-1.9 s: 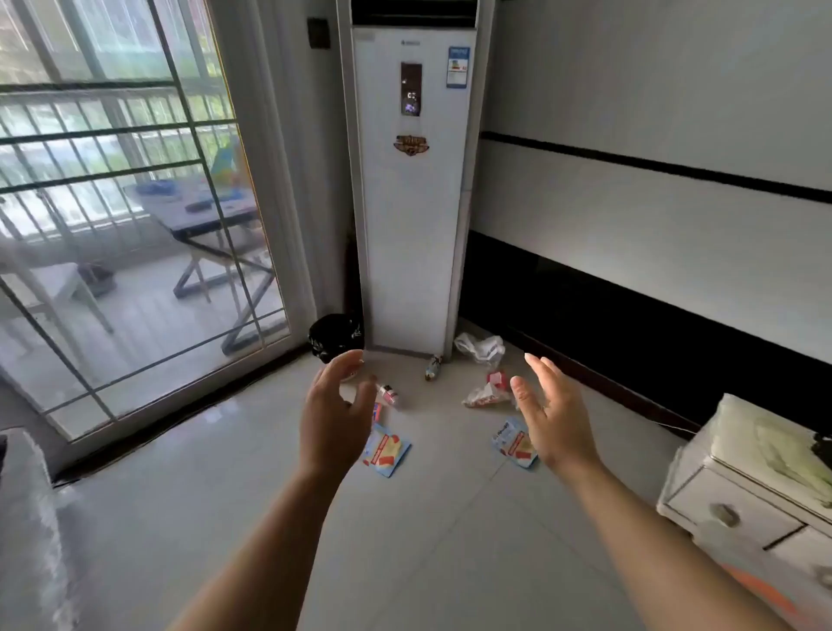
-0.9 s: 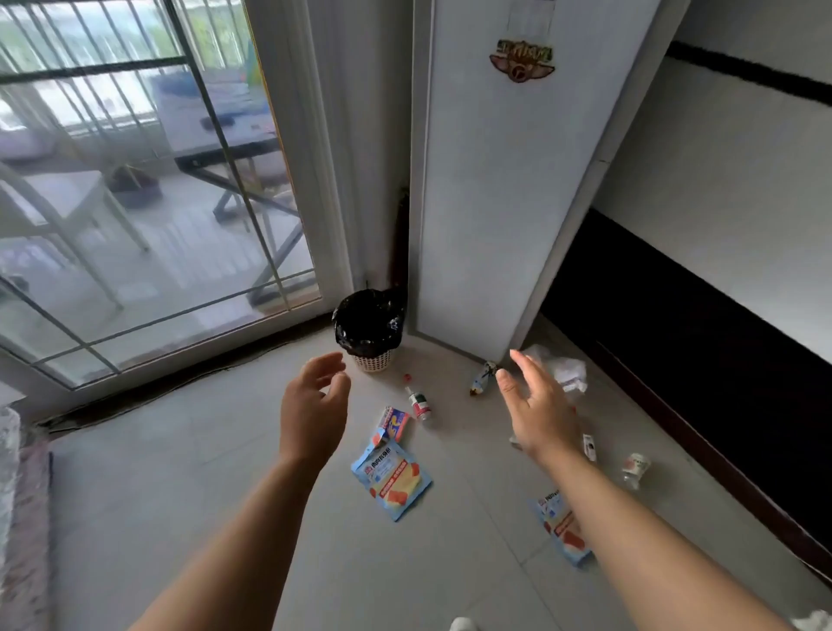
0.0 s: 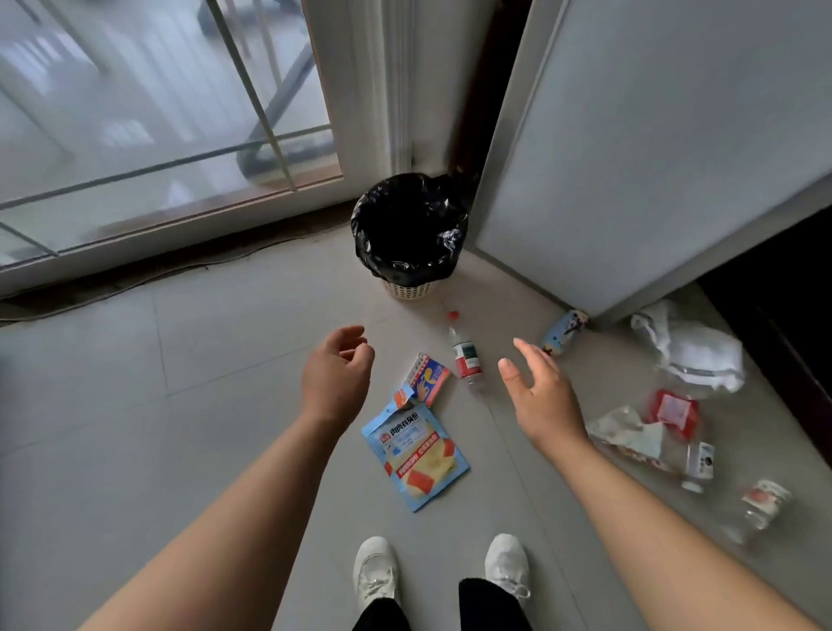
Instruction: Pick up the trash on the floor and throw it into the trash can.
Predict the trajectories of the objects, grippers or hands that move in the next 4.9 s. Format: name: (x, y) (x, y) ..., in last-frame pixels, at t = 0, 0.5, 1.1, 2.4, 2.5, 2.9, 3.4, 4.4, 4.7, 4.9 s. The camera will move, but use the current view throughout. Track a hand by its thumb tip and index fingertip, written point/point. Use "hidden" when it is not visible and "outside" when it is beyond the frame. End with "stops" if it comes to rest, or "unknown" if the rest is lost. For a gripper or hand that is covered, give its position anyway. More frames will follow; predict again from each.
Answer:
blue snack pouch with torn top: (416, 451) (416, 451) (422, 455) (411, 360) (415, 341) (409, 249) (406, 224) (384, 224) stops
blue and red bandage box: (425, 380) (425, 380) (419, 376) (445, 307) (455, 287) (484, 207) (434, 226) hidden hidden hidden
water bottle with red cap: (465, 354) (465, 354) (465, 354) (465, 354) (465, 354) (465, 354) (465, 354) (469, 359) (484, 349) (486, 344)
left hand: (363, 343)/(362, 325) (388, 406)/(376, 390) (386, 437)/(374, 413) (378, 337)/(383, 334) (375, 320)/(380, 315) (367, 251)/(372, 234) (400, 238)/(395, 226) (482, 354)/(459, 337) (493, 352)/(478, 333) (494, 348)/(482, 339)
right hand: (502, 360)/(514, 338) (438, 388)/(444, 368) (418, 395)/(431, 358) (466, 310)/(464, 297) (475, 294)/(475, 280) (504, 215)/(507, 198) (444, 232)/(438, 222) (544, 338)/(549, 325) (547, 340)/(554, 326) (544, 345)/(545, 334)

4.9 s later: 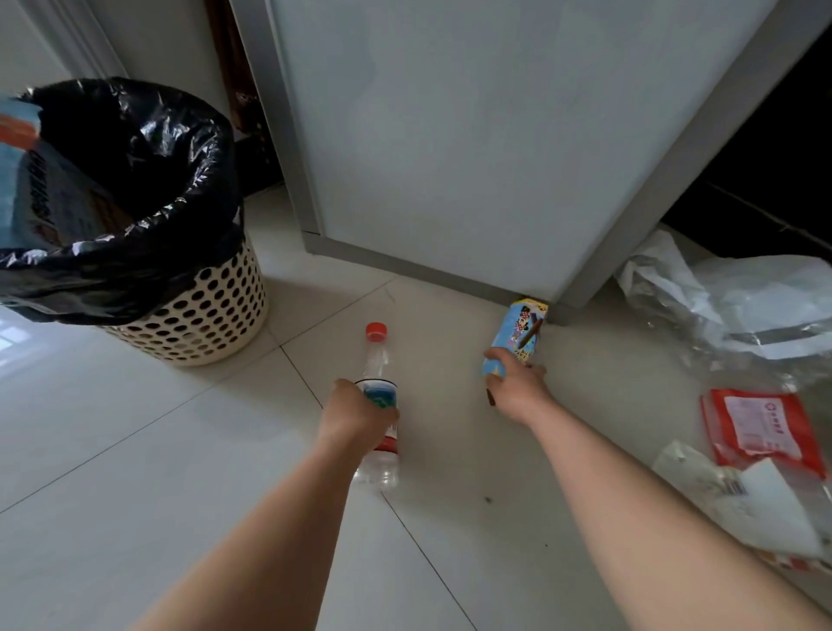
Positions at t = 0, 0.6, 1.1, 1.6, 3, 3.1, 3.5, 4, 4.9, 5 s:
water bottle with red cap: (378, 407) (244, 178) outside outside hidden hidden hidden hidden hidden hidden
light blue cartoon snack box: (516, 340) (381, 157) (130, 111) (100, 193) stops
cream wrapper with colorful pattern: (741, 501) hidden hidden hidden (760, 529) (765, 515) (756, 493) (739, 449) outside outside
clear bottle with white label: hidden hidden hidden hidden outside outside outside outside (158, 23) (53, 12)
left hand: (393, 410)/(366, 399) (260, 170)/(203, 146) outside (301, 80)/(297, 66) (730, 519)/(730, 477) (723, 499)/(723, 486) (715, 473)/(700, 469) (706, 429)/(705, 437) outside outside
right hand: (489, 374)/(484, 353) (368, 213)/(408, 145) (90, 70)/(157, 20) (410, 182)/(441, 144) (824, 541)/(801, 520) outside (829, 539)/outside outside (247, 78)/(304, 29) (144, 51)/outside

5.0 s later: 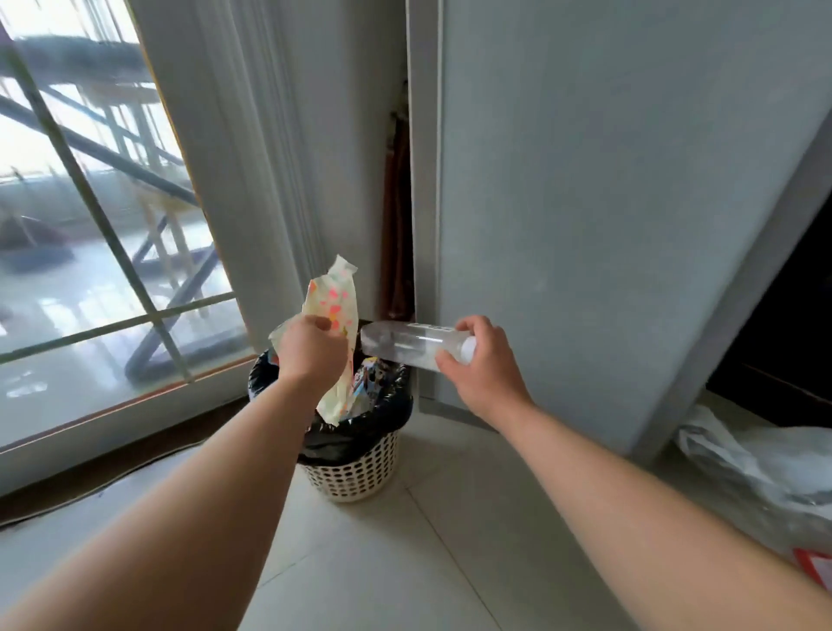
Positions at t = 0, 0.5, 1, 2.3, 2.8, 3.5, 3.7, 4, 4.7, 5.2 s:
cream wrapper with colorful pattern: (331, 332) (306, 382) (327, 378) hidden hidden hidden hidden hidden hidden hidden
clear bottle with white label: (416, 345) (354, 368) hidden hidden hidden hidden hidden hidden hidden hidden
white translucent plastic bag: (761, 464) (761, 464) (761, 464) (777, 461) (782, 525) (817, 572) (825, 577) (826, 601) outside outside
red plastic wrapper: (816, 569) (816, 569) (816, 569) (816, 569) (816, 569) (816, 569) (816, 569) (816, 569) (816, 569) outside
left hand: (335, 335)/(335, 323) (318, 391)/(319, 391) (353, 377)/(327, 350) (777, 499)/(742, 434) outside/(822, 469) outside outside/(810, 530) outside/(792, 517) outside outside
right hand: (438, 352)/(455, 328) (376, 371)/(368, 352) (433, 369)/(420, 355) outside outside outside outside outside outside outside

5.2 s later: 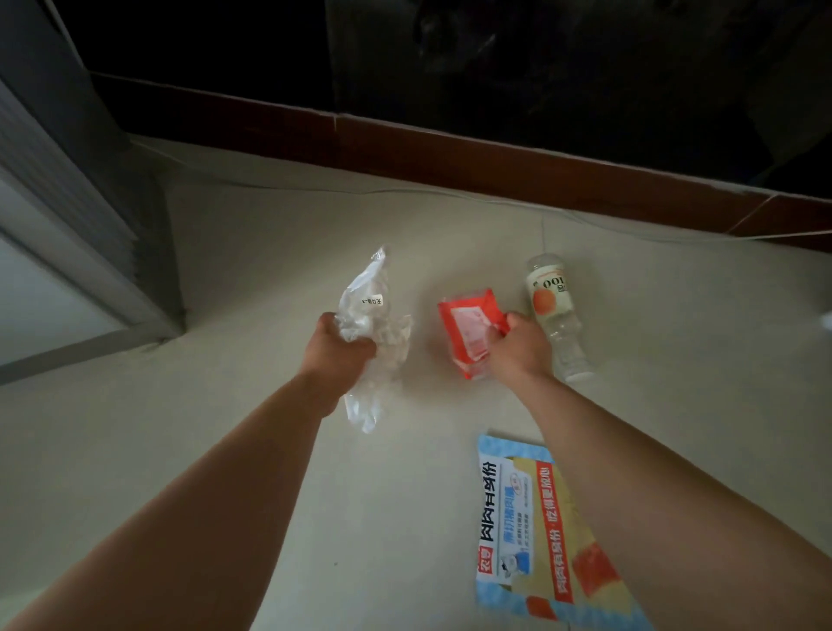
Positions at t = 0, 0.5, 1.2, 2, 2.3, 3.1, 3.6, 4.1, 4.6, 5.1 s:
white translucent plastic bag: (372, 338) (429, 370) outside hidden outside hidden hidden hidden hidden hidden
red plastic wrapper: (472, 333) (552, 373) outside hidden hidden hidden hidden hidden hidden hidden
blue snack pouch: (553, 533) (553, 533) (553, 533) (553, 533) (553, 533) (553, 533) (553, 533) (560, 539) (545, 518) (480, 441)
left hand: (371, 347)/(356, 326) (433, 374)/(417, 345) outside unknown
right hand: (493, 328)/(494, 336) (552, 369)/(544, 363) outside outside outside outside (568, 431)/(559, 374) (576, 518)/(556, 437) (570, 451)/(566, 409) (549, 387)/(545, 356)

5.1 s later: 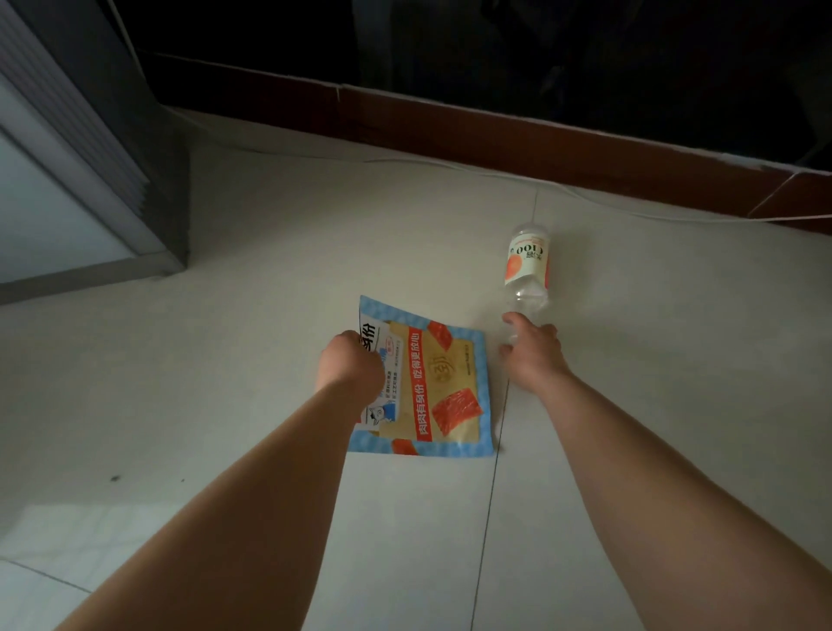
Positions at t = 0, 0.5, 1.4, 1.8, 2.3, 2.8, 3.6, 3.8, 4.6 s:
blue snack pouch: (420, 383) (292, 338) hidden outside outside outside outside outside outside
clear bottle with grapefruit label: (526, 273) (424, 282) hidden hidden outside outside outside stops
left hand: (364, 352)/(375, 357) (222, 304)/(238, 295) unknown
right hand: (503, 345)/(506, 316) (423, 284)/(428, 264) unknown

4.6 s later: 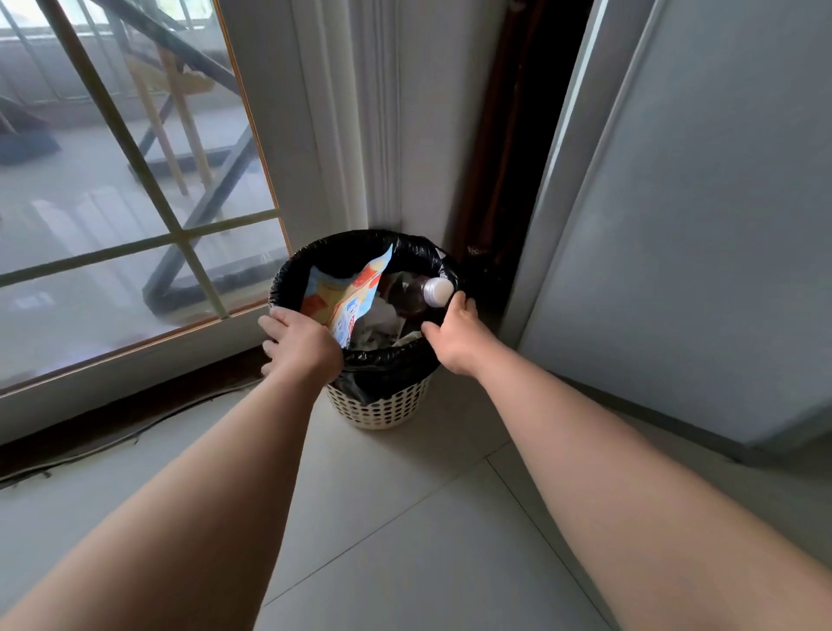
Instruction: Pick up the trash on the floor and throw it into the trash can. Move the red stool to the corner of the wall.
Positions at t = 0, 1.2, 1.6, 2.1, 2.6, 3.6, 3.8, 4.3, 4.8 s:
perforated trash can with black liner: (368, 328) outside outside hidden hidden hidden hidden hidden hidden
left hand: (317, 342)/(267, 314) outside unknown
right hand: (426, 317)/(464, 285) outside unknown

